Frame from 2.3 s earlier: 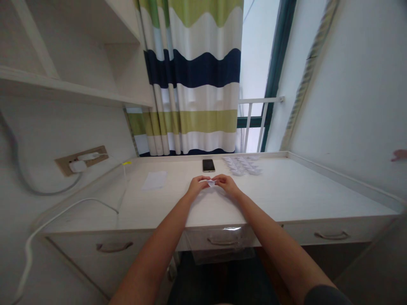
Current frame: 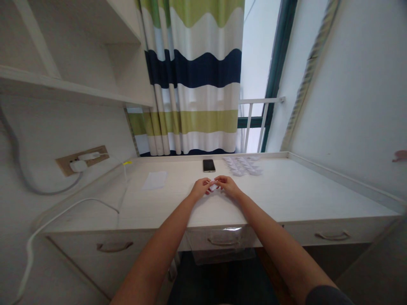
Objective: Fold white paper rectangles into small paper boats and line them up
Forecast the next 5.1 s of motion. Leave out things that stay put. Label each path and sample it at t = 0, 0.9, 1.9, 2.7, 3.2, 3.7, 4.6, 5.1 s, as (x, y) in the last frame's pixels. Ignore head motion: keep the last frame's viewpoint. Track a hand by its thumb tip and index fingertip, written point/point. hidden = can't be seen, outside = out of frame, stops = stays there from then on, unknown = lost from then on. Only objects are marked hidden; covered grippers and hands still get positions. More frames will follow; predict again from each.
left hand: (216, 182)/(213, 186) (212, 180)/(214, 183) (213, 180)/(209, 180) (214, 180)/(208, 178) (214, 182)/(211, 178) (214, 185)/(213, 185) (214, 182)/(213, 185) (208, 175)/(208, 180)
right hand: (214, 182)/(213, 182) (214, 180)/(215, 182) (219, 174)/(222, 175) (216, 179)/(216, 177) (215, 181)/(215, 182) stops

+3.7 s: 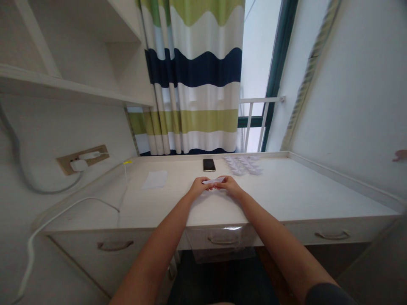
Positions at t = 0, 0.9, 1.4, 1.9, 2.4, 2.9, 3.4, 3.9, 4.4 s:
left hand: (215, 185)/(213, 185) (215, 181)/(213, 184) (208, 174)/(209, 179) (205, 172)/(207, 176) (204, 172)/(206, 175) (206, 173)/(207, 177) (209, 175)/(210, 175) (215, 181)/(215, 179) (215, 182)/(216, 180)
right hand: (214, 184)/(215, 185) (216, 183)/(216, 183) (214, 182)/(216, 182) (217, 175)/(217, 179) (220, 173)/(217, 179) (219, 174)/(216, 179) (214, 184)/(212, 179) stops

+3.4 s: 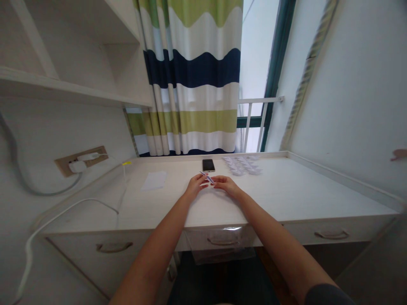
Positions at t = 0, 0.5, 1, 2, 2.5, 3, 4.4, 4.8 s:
white folded paper boat: (208, 178) (211, 185) (212, 185) (213, 184) (212, 186) (212, 186) (212, 182) (213, 181)
left hand: (208, 176)/(209, 175) (215, 182)/(215, 179) (215, 182)/(215, 181) (212, 179)/(212, 179) (213, 185)/(212, 181) (213, 186)/(212, 181) (212, 183)/(212, 179) (211, 182)/(211, 178)

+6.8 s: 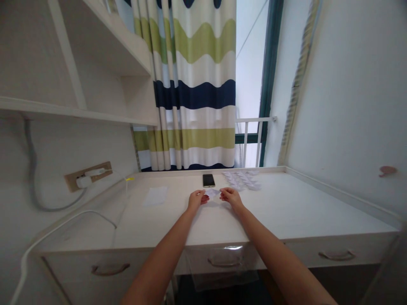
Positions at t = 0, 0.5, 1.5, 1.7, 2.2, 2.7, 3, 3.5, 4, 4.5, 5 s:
white folded paper boat: (212, 194) (231, 173) (258, 171) (258, 172) (258, 172) (258, 172) (258, 172) (258, 173) (258, 173) hidden hidden
left hand: (206, 190)/(206, 193) (225, 170)/(224, 174) (252, 170)/(252, 171) (251, 170)/(251, 171) (252, 170)/(251, 172) (252, 169)/(251, 171) (252, 169)/(252, 170) (250, 167)/(250, 169) (229, 162)/(230, 163) (174, 173)/(177, 174) (157, 193)/(160, 190)
right hand: (220, 190)/(221, 192) (238, 171)/(238, 172) (265, 171)/(265, 170) (264, 172)/(265, 172) (263, 172)/(264, 172) (263, 173)/(264, 172) (263, 173)/(263, 173) (267, 170)/(267, 171) (244, 159)/(242, 159) (184, 173)/(183, 173) (163, 191)/(166, 189)

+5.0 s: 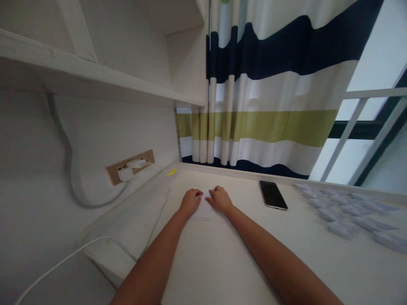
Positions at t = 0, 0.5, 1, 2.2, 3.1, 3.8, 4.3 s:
white rectangular paper sheet: (203, 208) (203, 201) (203, 189) (299, 223) (312, 246) (315, 247) (313, 261)
left hand: (199, 197)/(202, 193) (199, 197)/(200, 192) (195, 186)/(195, 187) (284, 214)/(277, 218) (295, 238)/(291, 232) (294, 241)/(293, 230) (301, 247)/(299, 239)
right hand: (207, 197)/(209, 193) (207, 198)/(206, 186) (210, 185)/(211, 187) (317, 235)/(326, 240) (336, 262)/(339, 263) (340, 263)/(331, 249) (344, 258)/(329, 255)

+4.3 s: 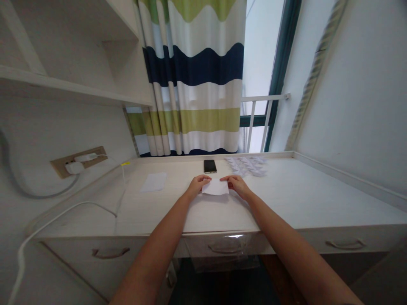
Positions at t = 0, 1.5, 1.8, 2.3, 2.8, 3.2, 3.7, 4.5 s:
white rectangular paper sheet: (215, 186) (218, 181) (218, 181) (216, 179) (215, 178) (214, 177) (213, 176) (217, 180)

